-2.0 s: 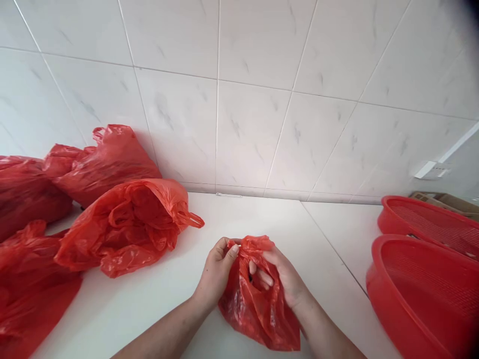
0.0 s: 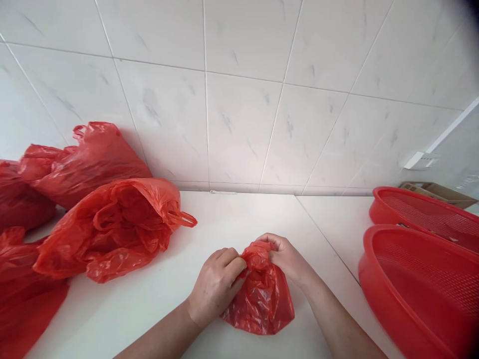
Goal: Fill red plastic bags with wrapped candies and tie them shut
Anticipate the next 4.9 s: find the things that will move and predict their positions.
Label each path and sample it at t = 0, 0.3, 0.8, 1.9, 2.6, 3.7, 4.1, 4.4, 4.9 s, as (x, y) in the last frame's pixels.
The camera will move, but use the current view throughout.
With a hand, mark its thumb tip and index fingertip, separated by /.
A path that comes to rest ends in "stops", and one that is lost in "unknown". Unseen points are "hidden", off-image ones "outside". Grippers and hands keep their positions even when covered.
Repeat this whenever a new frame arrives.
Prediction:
small red plastic bag: (259, 292) (259, 290) (257, 289) (279, 293) (229, 299) outside stops
left hand: (238, 266)/(241, 275) (236, 264)/(240, 272) (234, 258)/(233, 264) (294, 357)/(300, 349) (209, 319)/(220, 300) (48, 267)/(57, 246) (169, 225)/(167, 217) (159, 219)/(158, 215) (61, 237)/(84, 220)
right hand: (258, 253)/(254, 249) (261, 255)/(255, 246) (257, 260)/(252, 244) (281, 233)/(280, 233) (266, 244)/(261, 244) (262, 245)/(259, 246) (260, 246)/(256, 248) stops

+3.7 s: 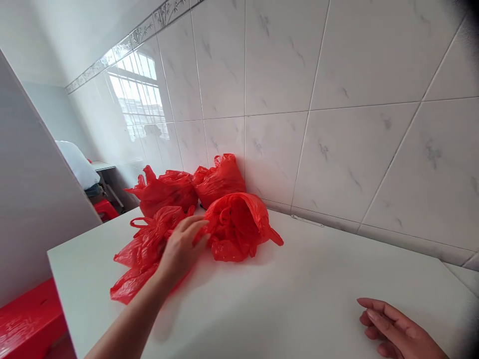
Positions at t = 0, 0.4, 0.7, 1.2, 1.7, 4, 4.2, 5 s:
small red plastic bag: hidden hidden hidden (231, 222) (322, 329) outside (359, 352) (366, 345)
left hand: (208, 234)/(211, 224) (260, 234)/(258, 226) (254, 226)/(253, 222) (218, 220)/(227, 214) (313, 298)/(315, 302) (305, 300)/(319, 312) outside (317, 339)/outside
right hand: (369, 306)/(359, 306) (367, 306)/(356, 306) (366, 305)/(355, 305) (364, 307)/(355, 306) (318, 334)/(296, 286) unknown

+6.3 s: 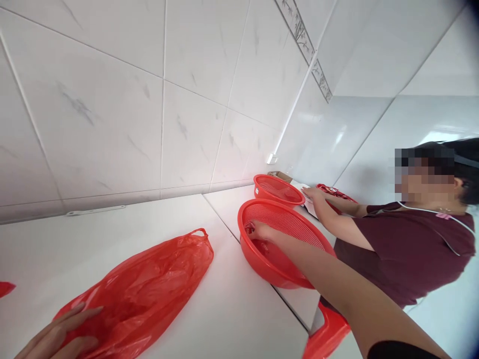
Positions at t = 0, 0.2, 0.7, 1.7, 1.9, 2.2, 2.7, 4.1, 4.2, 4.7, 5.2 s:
pink packet and red candy bunch: hidden hidden (224, 216) (136, 301) stops
red and white wrapped candy: hidden hidden hidden hidden hidden hidden (247, 220) (172, 301) stops
red and white wrapped candy: hidden hidden hidden hidden hidden hidden hidden hidden (245, 228) (142, 285) (142, 285)

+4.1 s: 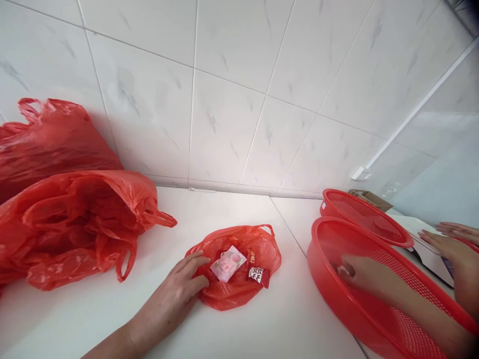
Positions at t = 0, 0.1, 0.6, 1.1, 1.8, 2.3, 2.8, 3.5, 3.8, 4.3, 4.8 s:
small red plastic bag: (235, 266) (235, 266) (235, 266) (237, 260) (247, 229) (242, 248) (244, 244) (255, 262) (258, 275) (253, 269) (248, 266)
red and white wrapped candy: hidden (332, 242) (235, 252) (235, 252) hidden hidden hidden hidden hidden hidden hidden
left hand: (196, 285)/(205, 293) (196, 286)/(205, 294) (196, 286)/(205, 297) (204, 253)/(207, 264) (189, 198)/(186, 209) (188, 245)/(207, 238) unknown

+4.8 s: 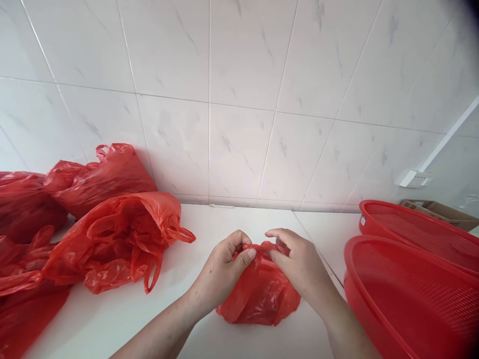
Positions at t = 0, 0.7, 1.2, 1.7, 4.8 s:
small red plastic bag: (259, 289) (257, 282) (256, 278) (255, 280) outside
large open red bag of bags: (115, 241) (115, 241) (115, 241) (115, 241) (156, 222)
left hand: (253, 247)/(248, 258) (230, 281)/(231, 291) (250, 321)/(244, 247) (254, 293)/(250, 265) (155, 245)/(147, 213)
right hand: (273, 249)/(264, 238) (287, 230)/(281, 226) (262, 301)/(255, 261) (256, 288)/(251, 276) unknown

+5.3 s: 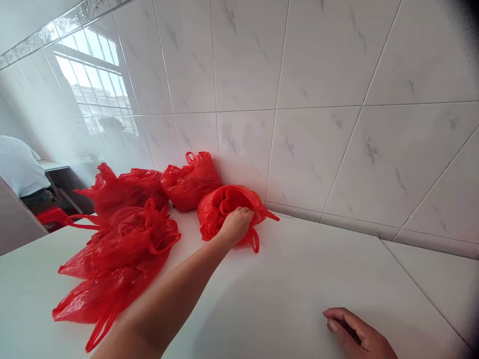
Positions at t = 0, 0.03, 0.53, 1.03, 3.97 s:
small red plastic bag: hidden hidden (230, 204) (293, 302) (328, 342)
left hand: (252, 221)/(253, 216) (254, 220)/(253, 214) (242, 215)/(243, 218) (286, 285)/(283, 285) (290, 312)/(294, 327)

